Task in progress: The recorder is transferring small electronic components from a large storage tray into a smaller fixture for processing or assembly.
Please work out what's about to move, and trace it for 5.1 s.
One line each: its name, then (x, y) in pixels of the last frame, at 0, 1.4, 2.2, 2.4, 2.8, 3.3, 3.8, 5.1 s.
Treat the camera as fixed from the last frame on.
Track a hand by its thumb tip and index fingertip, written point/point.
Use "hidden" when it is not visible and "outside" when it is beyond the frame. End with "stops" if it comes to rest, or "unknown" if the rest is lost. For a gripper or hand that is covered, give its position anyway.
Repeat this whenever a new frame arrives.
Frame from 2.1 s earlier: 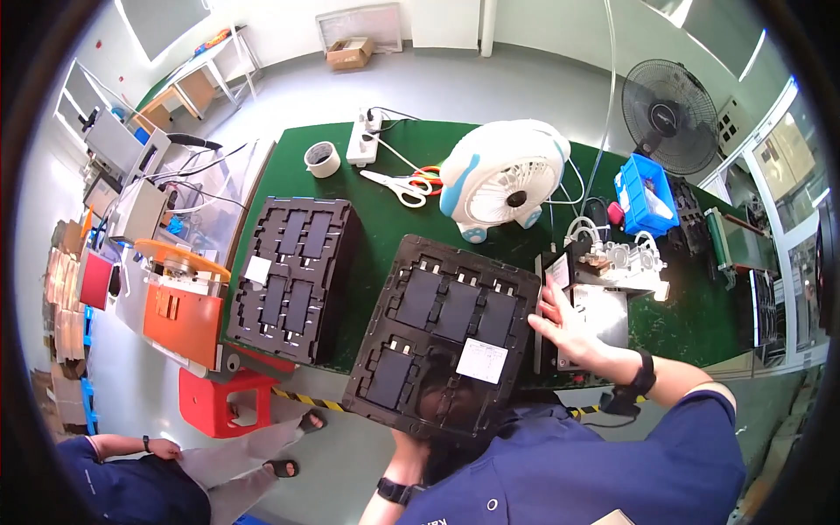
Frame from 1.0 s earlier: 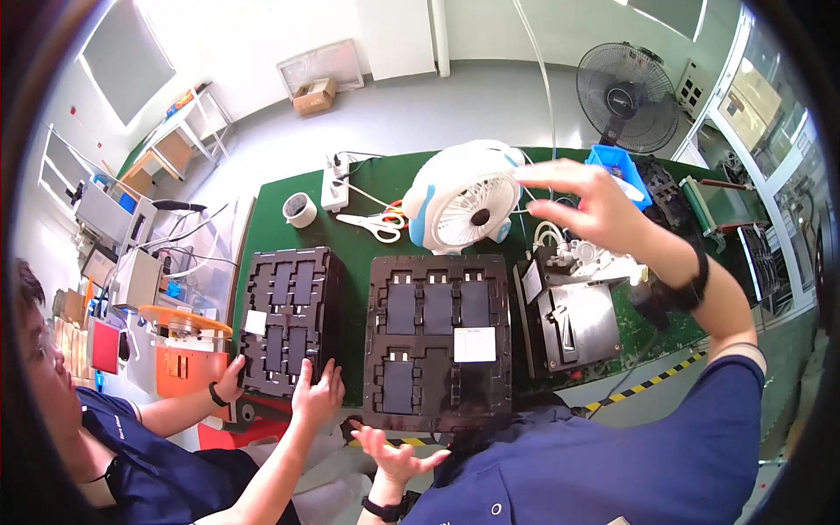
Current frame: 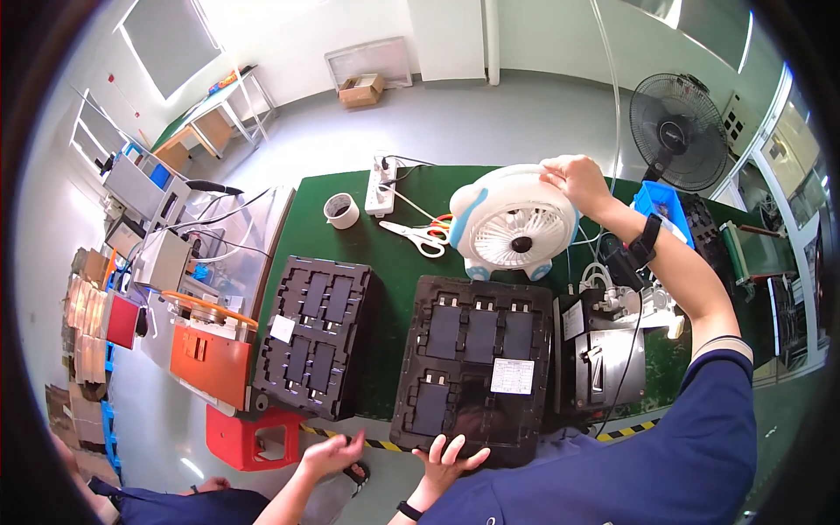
stack of black plastic trays: (475, 367) (470, 348) (476, 352) stops
left hand: (483, 459)/(490, 449) (473, 445)/(481, 435) (445, 524)/(438, 522) outside outside outside outside (510, 453)/(479, 432)
right hand: (542, 180)/(545, 167) (517, 186)/(521, 167) (606, 480)/(601, 480) unknown

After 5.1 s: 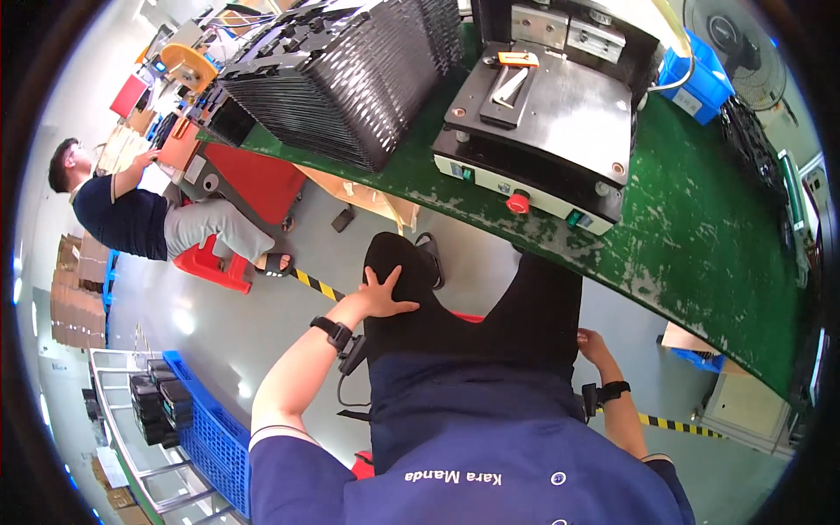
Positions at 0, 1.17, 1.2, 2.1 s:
left hand: (416, 311)/(395, 268) (442, 307)/(430, 262) (445, 306)/(433, 261) (447, 295)/(442, 256)
right hand: (573, 342)/(571, 333) (568, 351)/(567, 348) (569, 352)/(569, 348) (674, 306)/(690, 278)

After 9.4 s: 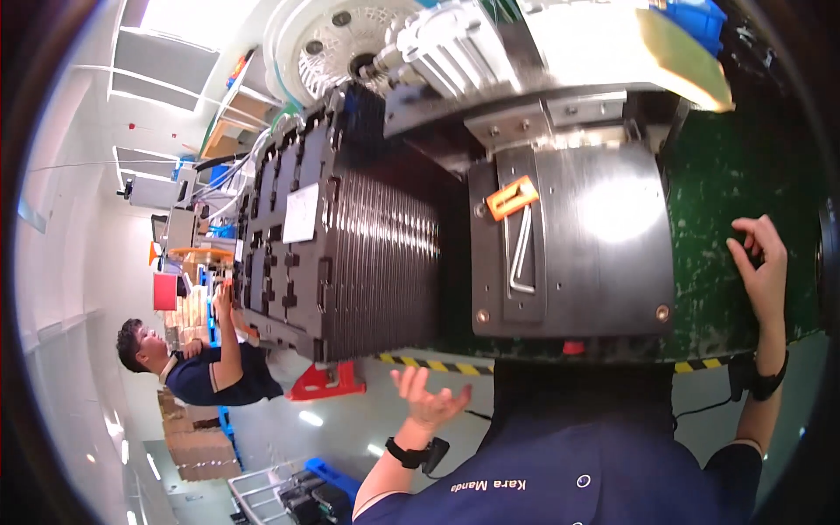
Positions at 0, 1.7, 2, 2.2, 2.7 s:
left hand: (468, 385)/(448, 389) (407, 343)/(382, 323) (407, 341)/(375, 318) (410, 340)/(379, 317) (413, 343)/(382, 321)

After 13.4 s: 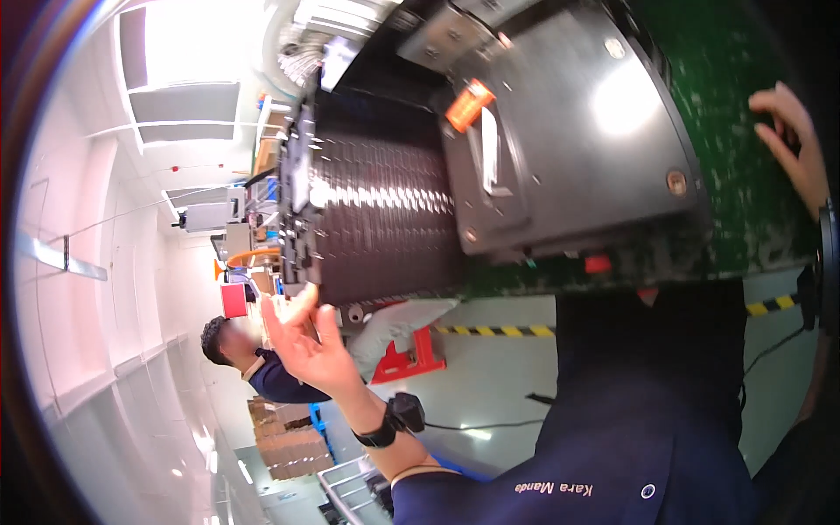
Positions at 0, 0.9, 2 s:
left hand: (319, 309)/(262, 296) (301, 175)/(299, 178) (301, 170)/(304, 174)
right hand: (764, 132)/(762, 113) (407, 128)/(390, 61) (344, 124)/(327, 144)

